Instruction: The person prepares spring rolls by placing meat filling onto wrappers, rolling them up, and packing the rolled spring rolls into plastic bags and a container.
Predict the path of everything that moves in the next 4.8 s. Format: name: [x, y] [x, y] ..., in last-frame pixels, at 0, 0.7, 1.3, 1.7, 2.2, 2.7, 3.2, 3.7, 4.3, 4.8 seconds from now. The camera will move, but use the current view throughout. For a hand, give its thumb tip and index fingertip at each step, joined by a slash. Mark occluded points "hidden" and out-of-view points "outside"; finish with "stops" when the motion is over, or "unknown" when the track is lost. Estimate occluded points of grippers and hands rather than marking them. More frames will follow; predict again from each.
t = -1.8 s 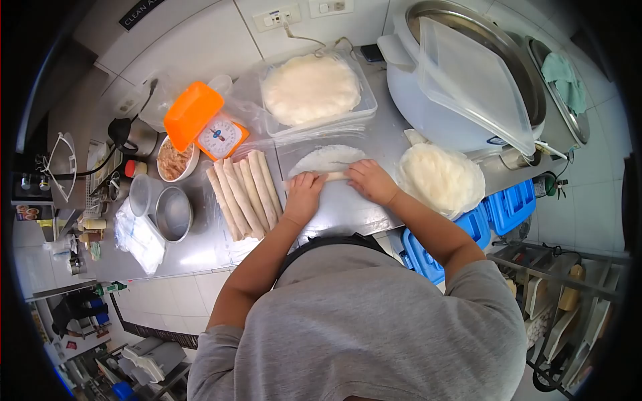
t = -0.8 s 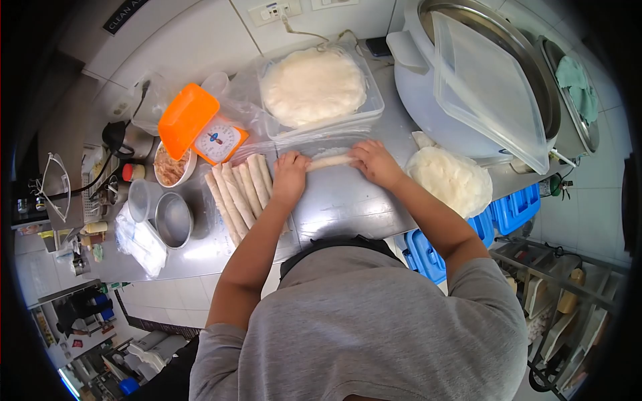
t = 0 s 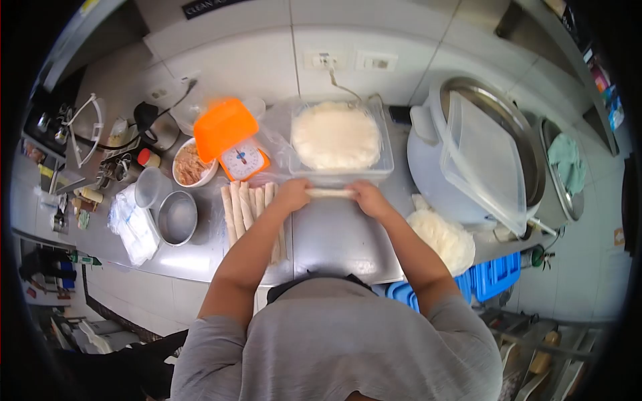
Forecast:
rolled spring roll: [329, 192] [320, 207] [316, 248] [308, 243] [312, 251] [324, 222] [302, 213] [314, 233] [309, 240] [302, 243]
left hand: [309, 198]/[313, 182] [338, 209]/[333, 204] [340, 267]/[322, 262] [331, 258]/[318, 257] [340, 258]/[340, 256] [324, 228]/[308, 203] [322, 210]/[318, 209] [338, 239]/[320, 245] [338, 245]/[326, 249] [325, 248]/[326, 249]
right hand: [353, 197]/[347, 188] [316, 244]/[323, 205] [338, 249]/[318, 246] [332, 267]/[315, 242] [312, 299]/[308, 257] [327, 204]/[310, 213] [302, 261]/[305, 220] [334, 245]/[309, 231] [320, 271]/[308, 237] [289, 281]/[292, 249]

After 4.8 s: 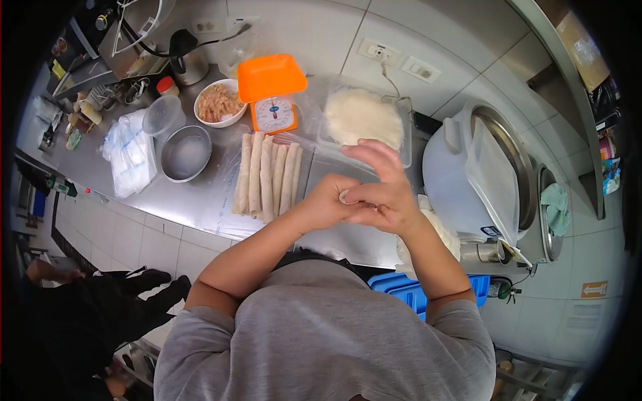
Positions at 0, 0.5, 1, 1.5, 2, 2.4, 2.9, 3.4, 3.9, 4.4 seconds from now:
rolled spring roll: [344, 198] [292, 175] [276, 167] stops
left hand: [370, 207]/[369, 209] [284, 126]/[300, 137] [236, 166]/[232, 153] [246, 171]/[248, 161] [320, 158]/[322, 150] [361, 138]/[368, 123] [355, 119]/[336, 108] [351, 132]/[343, 135] [360, 130]/[347, 130] [358, 131]/[358, 114]
right hand: [346, 224]/[347, 197] [284, 186]/[288, 167] [341, 133]/[345, 122] [348, 141]/[352, 135] [356, 128]/[355, 127] [380, 118]/[378, 117] [370, 129]/[367, 128] [356, 136]/[359, 132] [366, 128]/[365, 130] [363, 123]/[364, 123]

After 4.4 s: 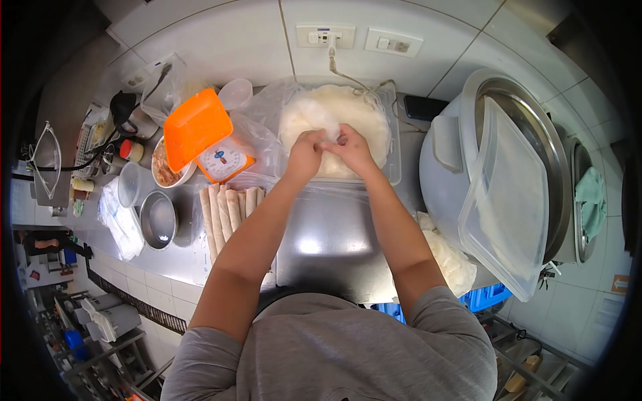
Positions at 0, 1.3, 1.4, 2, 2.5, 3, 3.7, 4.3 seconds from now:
round spring roll wrapper: [321, 122] [345, 238] [350, 238] [340, 242] [432, 290] [342, 244] [303, 248] [309, 243]
round spring roll wrapper: hidden [346, 223] [350, 222] [306, 218] [255, 191] [321, 136] [334, 134] [334, 134]
left hand: [326, 149]/[321, 126] [298, 235]/[302, 232] [302, 235]/[305, 231] [299, 235]/[301, 231] [248, 189]/[255, 182] [286, 191]/[277, 165] [279, 285]/[278, 264] [159, 293]/[156, 284]
right hand: [327, 138]/[330, 137] [315, 256]/[320, 243] [312, 253]/[316, 243] [361, 244]/[361, 237] [464, 280]/[465, 268] [376, 280]/[377, 270] [325, 242]/[321, 226] [172, 165]/[171, 144]

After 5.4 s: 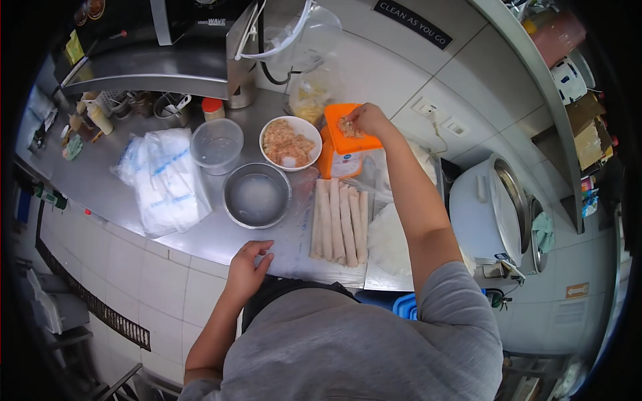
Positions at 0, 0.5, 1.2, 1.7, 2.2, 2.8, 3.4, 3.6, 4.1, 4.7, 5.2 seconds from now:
portion of meat filling: [349, 126] [350, 126] [350, 126] [341, 118] [368, 121] [388, 249] [394, 250] [398, 251] [402, 253] [385, 250] [388, 251]
left hand: [271, 256]/[271, 244] [264, 263]/[263, 252] [268, 267]/[269, 256] [265, 266]/[264, 253] [295, 256]/[294, 244] [394, 260]/[400, 243] [401, 257]/[405, 246] [408, 255]/[412, 247] [415, 257]/[418, 251] [395, 260]/[400, 245] [401, 254]/[405, 236]
right hand: [358, 118]/[351, 115] [300, 167]/[299, 161] [296, 166]/[294, 164] [339, 117]/[336, 114] [376, 137]/[376, 125] [404, 260]/[407, 244] [417, 255]/[419, 245] [414, 251]/[415, 239] [420, 257]/[423, 247] [401, 258]/[400, 248] [404, 250]/[405, 237]

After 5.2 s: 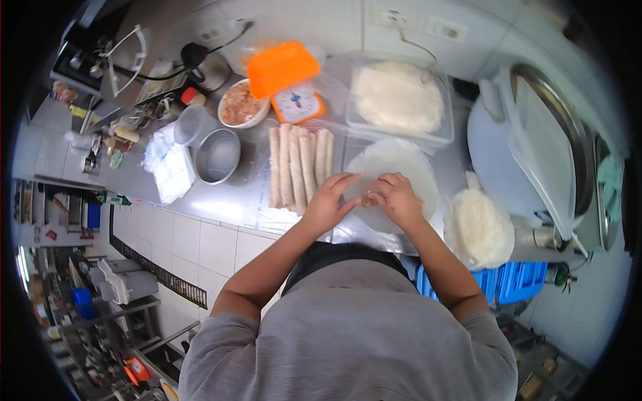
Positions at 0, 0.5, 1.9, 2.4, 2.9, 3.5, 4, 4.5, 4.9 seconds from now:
portion of meat filling: [370, 199] hidden [381, 199] [383, 200] [382, 200] [393, 203] [391, 203] [382, 201] [401, 206]
left hand: [356, 202]/[356, 176] [236, 209]/[233, 196] [378, 207]/[381, 196] [359, 207]/[363, 195] [378, 205]/[381, 193] [397, 208]/[398, 199] [411, 212]/[414, 204] [430, 221]/[435, 213] [391, 212]/[395, 200]
right hand: [373, 197]/[372, 179] [254, 123]/[245, 118] [387, 206]/[385, 177] [370, 205]/[369, 176] [391, 204]/[391, 186] [407, 209]/[411, 190] [419, 215]/[420, 205] [432, 217]/[440, 187] [434, 218]/[439, 190]

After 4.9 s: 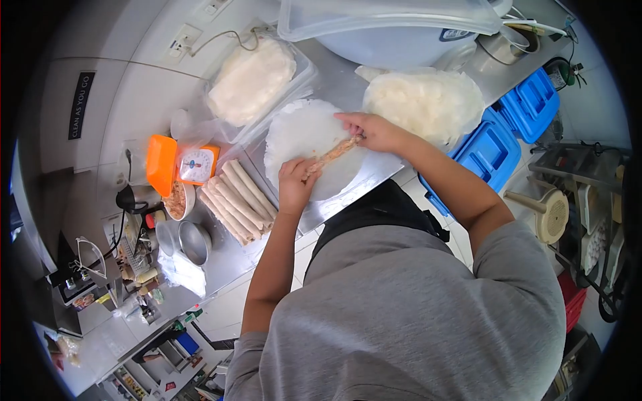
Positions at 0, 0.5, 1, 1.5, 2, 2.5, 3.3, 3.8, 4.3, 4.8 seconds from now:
portion of meat filling: [333, 154] [317, 165] [306, 169] [303, 170] [316, 166] [315, 166] [323, 161] [316, 165] stops
left hand: [318, 174]/[311, 162] [304, 182]/[297, 174] [287, 192]/[281, 182] [282, 183]/[282, 178] [318, 173]/[310, 160] [333, 162]/[328, 155] [331, 165]/[327, 154] [285, 196]/[281, 180] [292, 179]/[285, 176] [304, 204]/[283, 175]
right hand: [361, 142]/[336, 117] [311, 176]/[306, 172] [303, 178]/[297, 171] [297, 177]/[296, 178] [329, 166]/[321, 160] [344, 158]/[325, 139] [361, 144]/[344, 114] [362, 142]/[343, 126] [361, 172]/[352, 164] [351, 178]/[344, 168]

